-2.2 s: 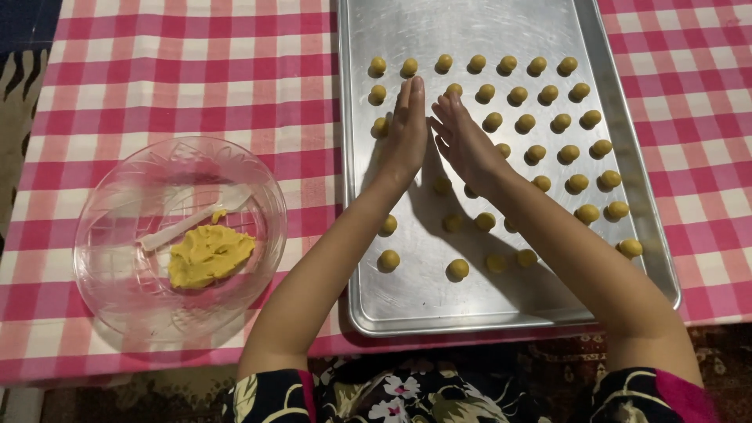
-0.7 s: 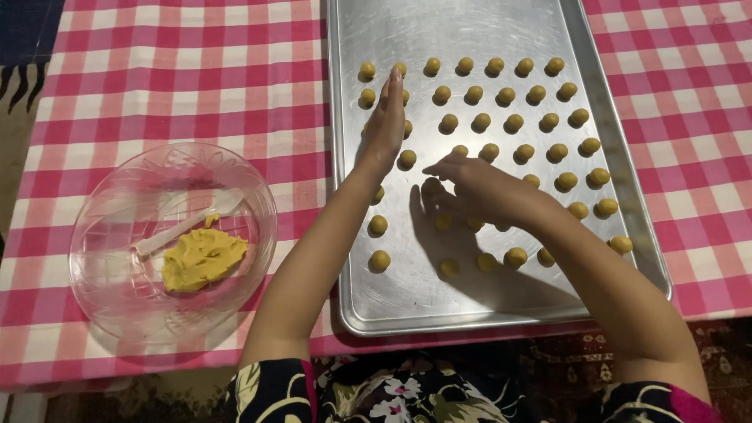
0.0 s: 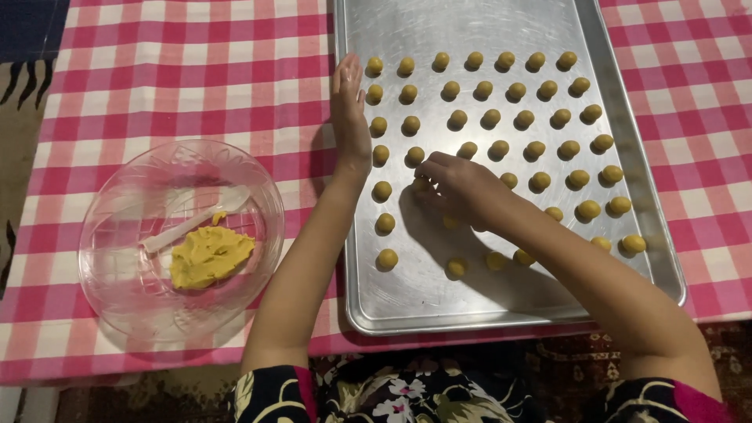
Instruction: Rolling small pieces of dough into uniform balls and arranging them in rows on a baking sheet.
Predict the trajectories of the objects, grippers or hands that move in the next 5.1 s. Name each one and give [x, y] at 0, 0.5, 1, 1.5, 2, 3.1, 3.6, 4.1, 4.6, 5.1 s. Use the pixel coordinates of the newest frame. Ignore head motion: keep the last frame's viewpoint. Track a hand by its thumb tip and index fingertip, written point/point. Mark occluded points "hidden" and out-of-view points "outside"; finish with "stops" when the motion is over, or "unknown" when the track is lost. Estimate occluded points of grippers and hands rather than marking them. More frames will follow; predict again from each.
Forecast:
yellow dough ball: [450, 221] [450, 221] [450, 221] [450, 221] [450, 221] [445, 216] [437, 217] [436, 220] [432, 207] [416, 214]
left hand: [345, 77]/[354, 54] [347, 77]/[358, 56] [345, 80]/[358, 59] [344, 79]/[360, 61] [345, 79]/[363, 62] [355, 78]/[378, 65] stops
right hand: [425, 195]/[426, 186] [441, 170]/[429, 160] [439, 188]/[428, 172] [424, 197]/[416, 185] [452, 223]/[439, 204] [446, 218]/[446, 214] [442, 226]/[441, 221] [438, 230]/[434, 222] [435, 221]/[424, 201] [420, 220]/[418, 214]

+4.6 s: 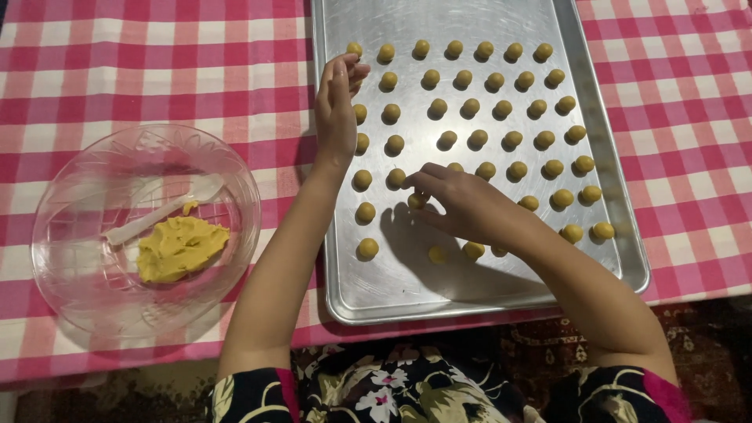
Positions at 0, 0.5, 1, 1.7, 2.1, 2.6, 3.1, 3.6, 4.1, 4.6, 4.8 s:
yellow dough ball: [417, 201] [401, 209] stops
yellow dough ball: [437, 254] [437, 254] [437, 254] [437, 254] [437, 254] [437, 254] [429, 256] [407, 248] stops
left hand: [338, 69]/[364, 57] [340, 69]/[366, 57] [341, 70]/[366, 58] [339, 69]/[364, 59] [339, 69]/[364, 57] [340, 71]/[364, 59] [343, 69]/[368, 56] [344, 67]/[368, 56] [339, 67]/[362, 56] [372, 63]/[392, 51] [421, 30]/[420, 45]
right hand: [420, 215]/[409, 195] [406, 215]/[403, 208] [418, 218]/[402, 208] [420, 196]/[391, 177] [414, 190]/[396, 177] [421, 207]/[403, 200] [438, 268]/[433, 258] [414, 253]/[407, 245] [484, 114]/[468, 94] [461, 21]/[445, 36] [455, 25]/[441, 40]

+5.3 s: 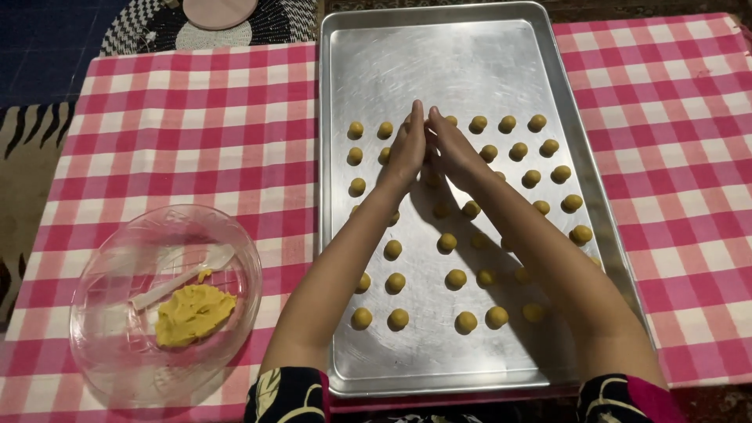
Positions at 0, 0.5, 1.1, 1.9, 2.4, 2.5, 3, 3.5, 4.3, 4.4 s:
yellow dough ball: [432, 179] [432, 179] [432, 179] [432, 179] [429, 178] [428, 179] [414, 184] stops
left hand: [422, 101]/[428, 112] [329, 94]/[350, 80] [327, 108]/[349, 98] [333, 110]/[353, 99] [347, 113]/[360, 93] stops
right hand: [428, 102]/[423, 119] [434, 127]/[422, 110] [432, 166]/[425, 145] [435, 167]/[430, 146] [445, 197]/[431, 172] [442, 193]/[431, 171] [445, 192]/[430, 167] [443, 159]/[426, 141] [455, 233]/[438, 217] [457, 227]/[444, 216]

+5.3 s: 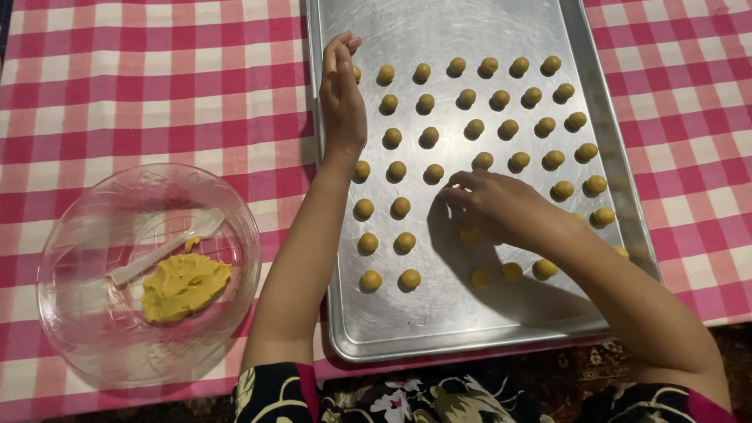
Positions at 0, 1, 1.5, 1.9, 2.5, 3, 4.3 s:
yellow dough ball: [455, 202] [435, 196] stops
yellow dough ball: [469, 234] [469, 234] [463, 224] [446, 222] [439, 226] [439, 226] [432, 225]
left hand: [340, 56]/[352, 32] [327, 67]/[346, 45] [332, 95]/[352, 74] [342, 99]/[359, 77] [344, 98]/[360, 78] [332, 100]/[352, 77] [336, 103]/[356, 79]
right hand: [466, 220]/[443, 198] [461, 231]/[442, 199] [470, 232]/[464, 225] [450, 230]/[445, 225] [470, 254]/[453, 218] [489, 264]/[465, 253] [449, 229]/[428, 222]

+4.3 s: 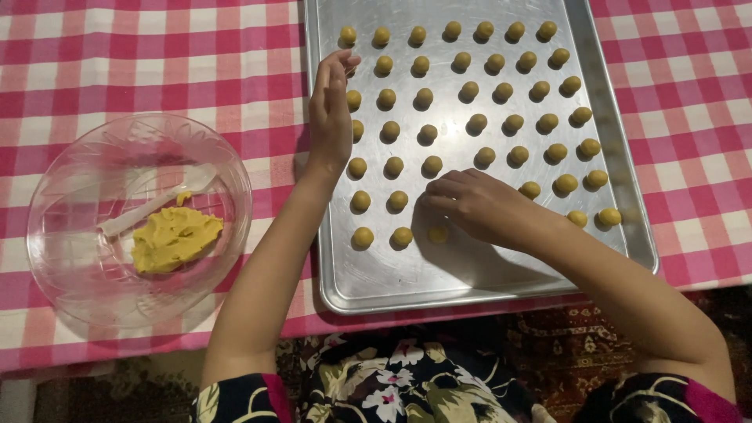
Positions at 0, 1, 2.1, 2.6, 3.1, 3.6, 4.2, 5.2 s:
yellow dough ball: [452, 31] [452, 31] [443, 43] [446, 47] [447, 41] stops
yellow dough ball: [461, 61] [461, 61] [461, 61] [461, 61] [461, 61] [453, 69] [444, 75] [452, 72]
yellow dough ball: [468, 92] [468, 92] [468, 92] [468, 92] [468, 92] [468, 92] [468, 92] [453, 113]
left hand: [335, 75]/[355, 54] [336, 81]/[354, 52] [371, 114]/[379, 82] [369, 107]/[371, 77] [361, 109]/[371, 79] stops
right hand: [447, 209]/[427, 202] [482, 142]/[464, 115] [450, 67]/[439, 52] [449, 65]/[438, 53] [458, 54]/[450, 46] [459, 93]/[448, 76] [447, 97]/[440, 78] [458, 129]/[446, 111]

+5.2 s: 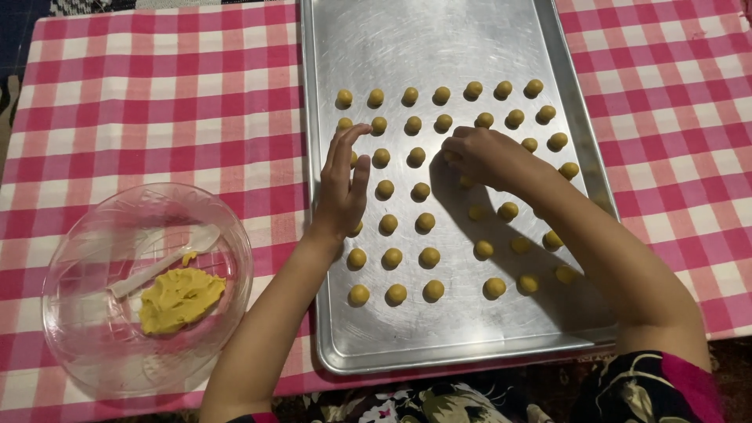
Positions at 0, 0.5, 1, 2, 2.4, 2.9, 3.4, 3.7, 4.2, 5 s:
yellow dough ball: [476, 213] [476, 213] [476, 213] [476, 213] [476, 213] [478, 210] [463, 216] [463, 213] [464, 213] [456, 212]
right hand: [457, 166]/[445, 150] [468, 120]/[446, 105] [471, 116]/[443, 105] [466, 194]/[457, 179] [477, 195]/[463, 171] [485, 216]/[475, 205] [463, 223]/[459, 210] [473, 226]/[464, 206] [478, 220]/[468, 204] [457, 224]/[449, 197]

